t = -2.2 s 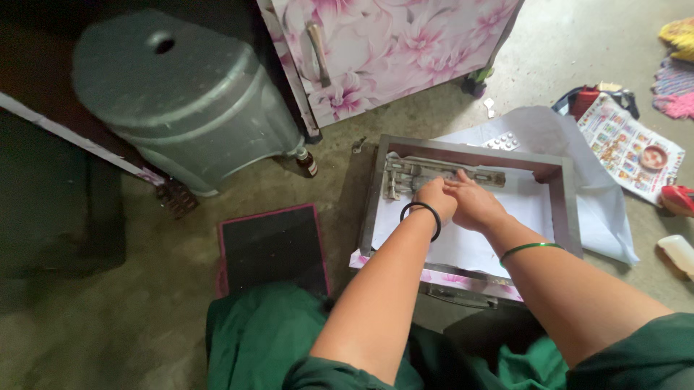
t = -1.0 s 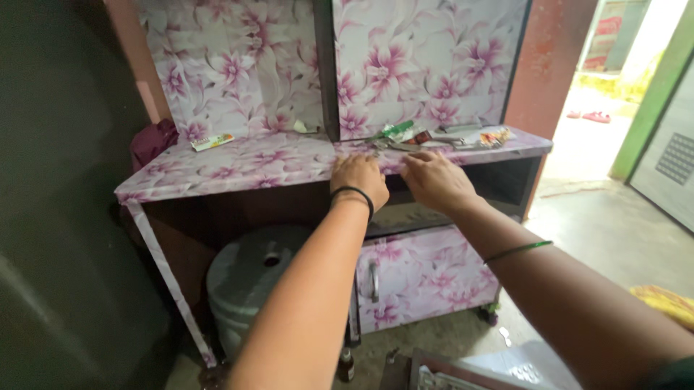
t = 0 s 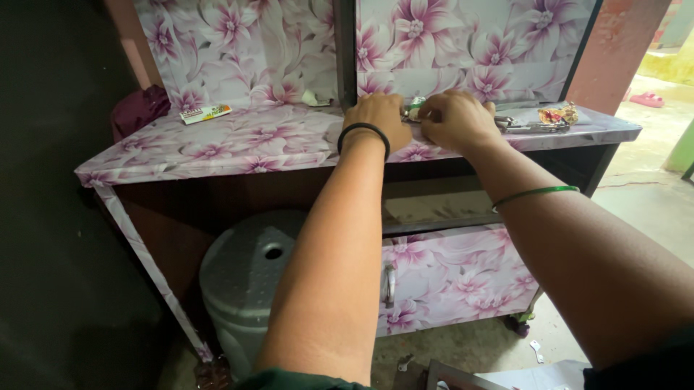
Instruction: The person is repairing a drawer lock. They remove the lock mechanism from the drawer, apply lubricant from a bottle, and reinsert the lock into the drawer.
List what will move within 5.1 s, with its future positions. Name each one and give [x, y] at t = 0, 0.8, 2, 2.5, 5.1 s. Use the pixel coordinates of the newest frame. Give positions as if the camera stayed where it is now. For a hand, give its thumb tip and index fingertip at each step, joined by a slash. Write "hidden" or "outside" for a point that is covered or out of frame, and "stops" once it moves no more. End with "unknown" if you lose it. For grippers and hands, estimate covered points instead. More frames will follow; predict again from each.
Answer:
bunch of keys with bottle-opener keychain: [412, 117] [420, 120] [423, 111] [452, 107] hidden
left hand: [400, 126]/[400, 111] [404, 133]/[401, 115] [408, 106]/[416, 92] [448, 115]/[444, 102] unknown
right hand: [428, 129]/[424, 116] [436, 128]/[432, 118] [425, 116]/[434, 113] [458, 111]/[444, 109] unknown

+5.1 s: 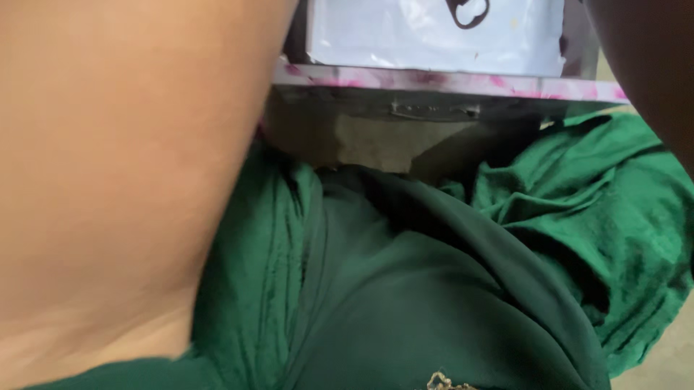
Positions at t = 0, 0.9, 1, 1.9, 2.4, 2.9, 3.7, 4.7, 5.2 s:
bunch of keys with bottle-opener keychain: hidden [396, 26] [396, 30] [395, 41] [403, 25] [407, 24] [386, 39] [405, 32] [424, 3]

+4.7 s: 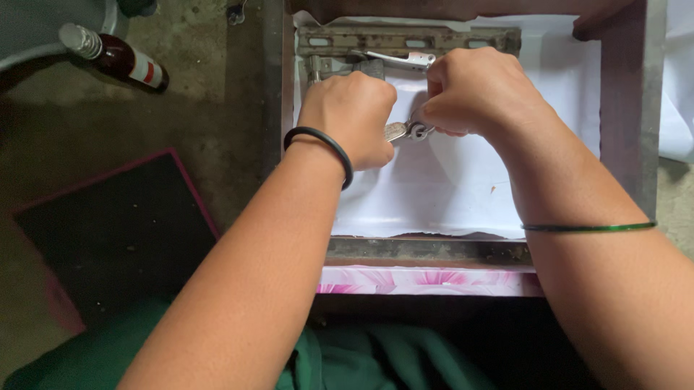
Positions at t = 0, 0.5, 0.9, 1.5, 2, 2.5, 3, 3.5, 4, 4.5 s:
bunch of keys with bottle-opener keychain: [403, 131] [427, 103] [422, 104] [417, 97] [411, 100] [410, 93] [407, 92] [405, 89] [403, 86] hidden
left hand: [375, 143]/[376, 122] [392, 135]/[382, 111] [403, 124]/[397, 89] [398, 131]/[383, 21] [396, 126]/[384, 26] [376, 109]/[370, 40] [379, 110]/[363, 41] [373, 109]/[362, 47] [378, 98]/[361, 34] [376, 73]/[354, 20]
right hand: [450, 122]/[444, 116] [472, 94]/[480, 97] [449, 87]/[453, 94] [418, 124]/[411, 81] [420, 122]/[404, 77] [411, 106]/[391, 46] [409, 105]/[384, 39] [407, 99]/[392, 45] [407, 93]/[390, 40] [396, 89]/[372, 47]

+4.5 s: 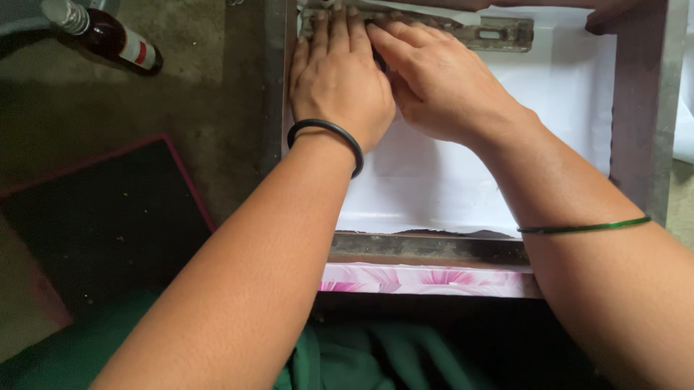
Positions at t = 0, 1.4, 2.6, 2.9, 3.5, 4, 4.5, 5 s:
bunch of keys with bottle-opener keychain: hidden [393, 63] [402, 89] [395, 90] [405, 79] [405, 67] [406, 60] [398, 48]
left hand: [373, 60]/[349, 4] [359, 56]/[358, 33] [362, 94]/[363, 30] [366, 99]/[362, 34] [378, 89]/[355, 20] [373, 67]/[346, 12] [377, 51]/outside [377, 39]/[354, 8]
right hand: [393, 77]/[368, 32] [387, 71]/[375, 44] [422, 64]/[386, 40] [408, 81]/[384, 45] [401, 80]/[384, 36] [407, 69]/[379, 26] [406, 51]/[382, 11] [392, 48]/[368, 20]

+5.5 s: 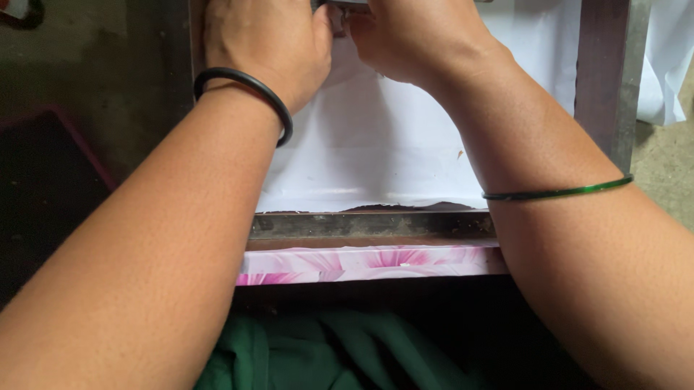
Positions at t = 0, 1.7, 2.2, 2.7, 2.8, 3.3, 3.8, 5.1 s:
bunch of keys with bottle-opener keychain: [345, 15] [412, 66] stops
yellow bottle with red label: hidden outside outside outside [616, 26] [322, 125] [303, 112] [298, 107]
right hand: [366, 13]/[351, 7] outside outside outside outside/[586, 12] [338, 86]/[338, 123] [341, 114]/[336, 85] [325, 125]/[325, 63]

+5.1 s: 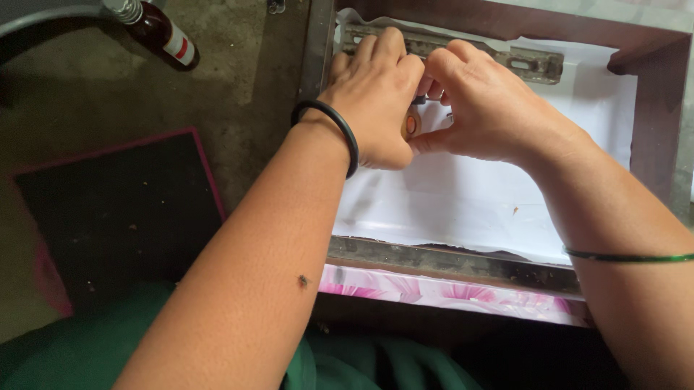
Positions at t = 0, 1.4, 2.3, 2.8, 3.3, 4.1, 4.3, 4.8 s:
left hand: [393, 138]/[406, 93] [395, 135]/[400, 35] [420, 59]/[420, 55] [425, 55]/[407, 74] [426, 55]/[404, 76] [432, 46]/[407, 68] [414, 39]/[395, 62] [403, 50]/[388, 60]
right hand: [417, 147]/[432, 93] [416, 151]/[416, 35] [401, 112]/[398, 51] [391, 109]/[389, 88] [390, 105]/[397, 102] [403, 74]/[403, 87] [416, 59]/[411, 73] [378, 136]/[385, 94]

